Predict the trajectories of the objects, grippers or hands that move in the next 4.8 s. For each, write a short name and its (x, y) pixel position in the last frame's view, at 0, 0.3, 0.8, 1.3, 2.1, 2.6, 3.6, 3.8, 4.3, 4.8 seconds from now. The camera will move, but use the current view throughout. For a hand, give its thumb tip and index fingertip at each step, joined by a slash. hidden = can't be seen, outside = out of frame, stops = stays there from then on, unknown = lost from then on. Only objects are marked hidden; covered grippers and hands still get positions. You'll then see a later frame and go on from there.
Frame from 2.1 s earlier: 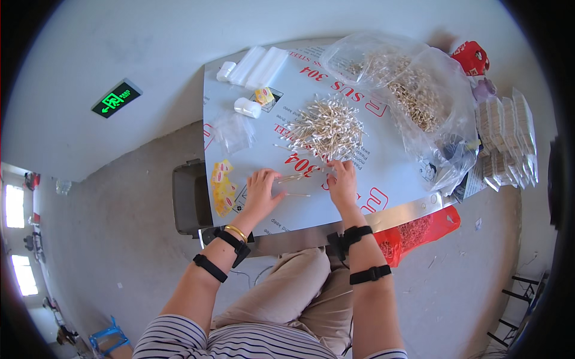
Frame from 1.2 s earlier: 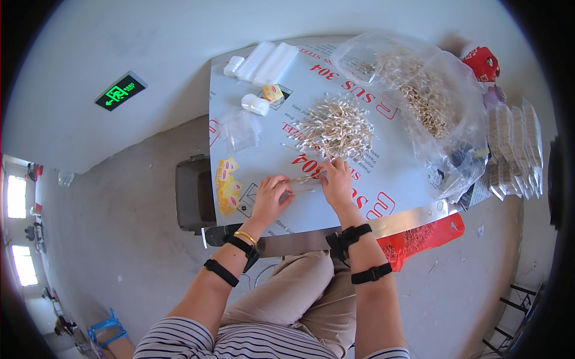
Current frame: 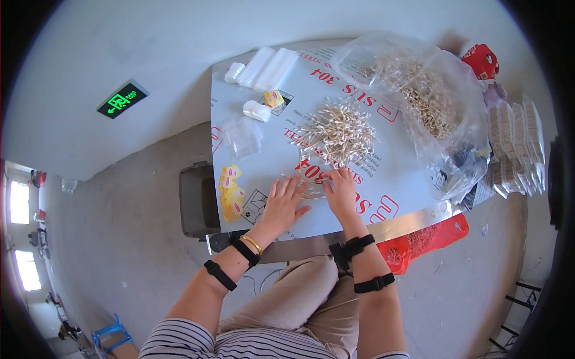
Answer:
left hand: (308, 205)/(303, 180) (302, 167)/(296, 156) (282, 171)/(280, 168) (293, 176)/(292, 175) (307, 209)/(300, 178) (299, 216)/(300, 187) (304, 221)/(308, 192) (305, 220)/(305, 190) (300, 213)/(293, 183) (285, 212)/(284, 205)
right hand: (326, 184)/(326, 177) (319, 184)/(318, 175) (318, 157)/(315, 153) (312, 182)/(311, 179) (334, 192)/(328, 174) (341, 183)/(341, 180) (318, 177)/(318, 176) (316, 182)/(312, 177) (337, 191)/(334, 184) (319, 204)/(316, 199)

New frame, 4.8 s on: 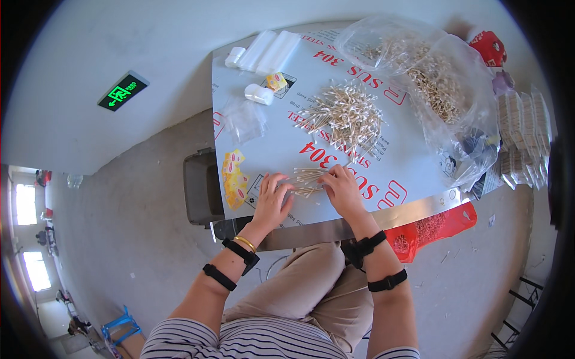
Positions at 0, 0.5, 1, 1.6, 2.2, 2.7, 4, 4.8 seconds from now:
left hand: (291, 198)/(290, 190) (295, 199)/(295, 188) (305, 203)/(304, 187) (309, 181)/(296, 157) (313, 204)/(304, 165) (313, 190)/(303, 165) (306, 194)/(304, 173) (307, 194)/(304, 174)
right hand: (326, 189)/(323, 184) (332, 185)/(331, 181) (326, 180)/(323, 176) (310, 177)/(307, 160) (326, 185)/(321, 181) (331, 192)/(331, 188) (327, 174)/(326, 170) (326, 173)/(326, 168)

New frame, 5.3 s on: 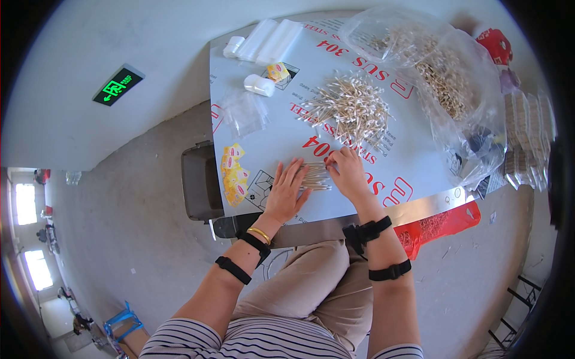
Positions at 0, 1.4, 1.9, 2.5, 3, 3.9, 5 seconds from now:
single cotton swab: hidden hidden (317, 177) (462, 216) hidden hidden hidden
right hand: (330, 169)/(330, 164) (316, 182)/(315, 178) (318, 180)/(318, 178) (463, 219)/(466, 216) (386, 191)/(388, 181) (327, 154)/(327, 153) (318, 151)/(318, 149)

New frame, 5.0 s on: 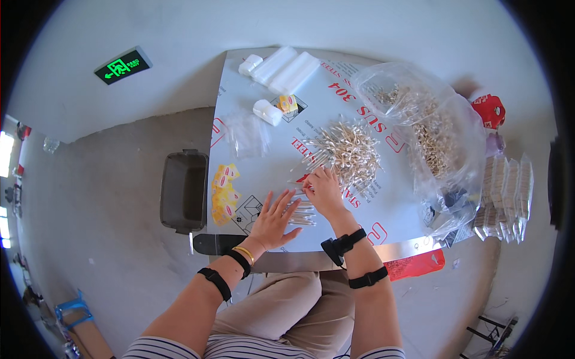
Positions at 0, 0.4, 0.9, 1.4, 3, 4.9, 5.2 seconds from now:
right hand: (308, 187)/(308, 185) (324, 168)/(319, 158) (316, 156)/(309, 153) (302, 186)/(303, 183) (309, 174)/(310, 174) (301, 164)/(303, 162) (302, 168)/(303, 166)

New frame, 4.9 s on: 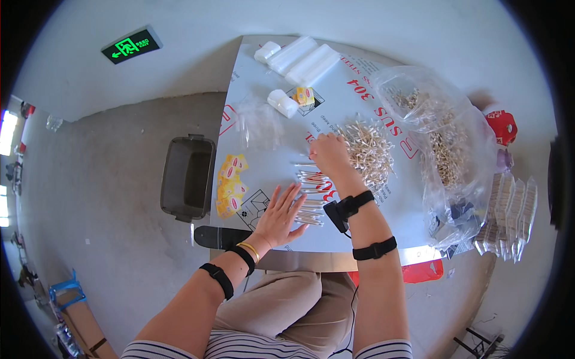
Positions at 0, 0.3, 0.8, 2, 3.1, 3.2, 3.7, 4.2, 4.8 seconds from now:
right hand: (312, 159)/(313, 158) (312, 164)/(313, 162) (312, 161)/(314, 158) (312, 167)/(313, 165) (349, 211)/(350, 214) stops

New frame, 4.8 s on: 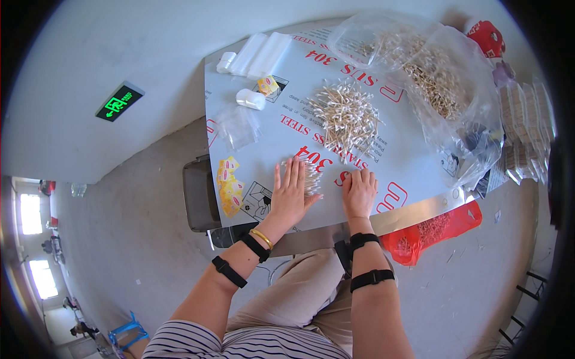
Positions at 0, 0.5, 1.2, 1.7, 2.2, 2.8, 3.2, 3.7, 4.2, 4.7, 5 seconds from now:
single cotton swab: hidden hidden hidden hidden hidden (316, 168) (361, 181) hidden hidden hidden hidden
left hand: (320, 195)/(300, 162) (319, 196)/(299, 163) (324, 203)/(311, 170) (315, 191)/(303, 160) unknown
right hand: (349, 176)/(353, 179) (348, 176)/(352, 179) (349, 176)/(352, 179) (348, 176)/(352, 178) (323, 170)/(325, 167) (321, 170)/(323, 167) (359, 179)/(362, 177) (446, 255)/(447, 249) (389, 210)/(386, 200) (316, 171)/(317, 149) (303, 175)/(304, 149)

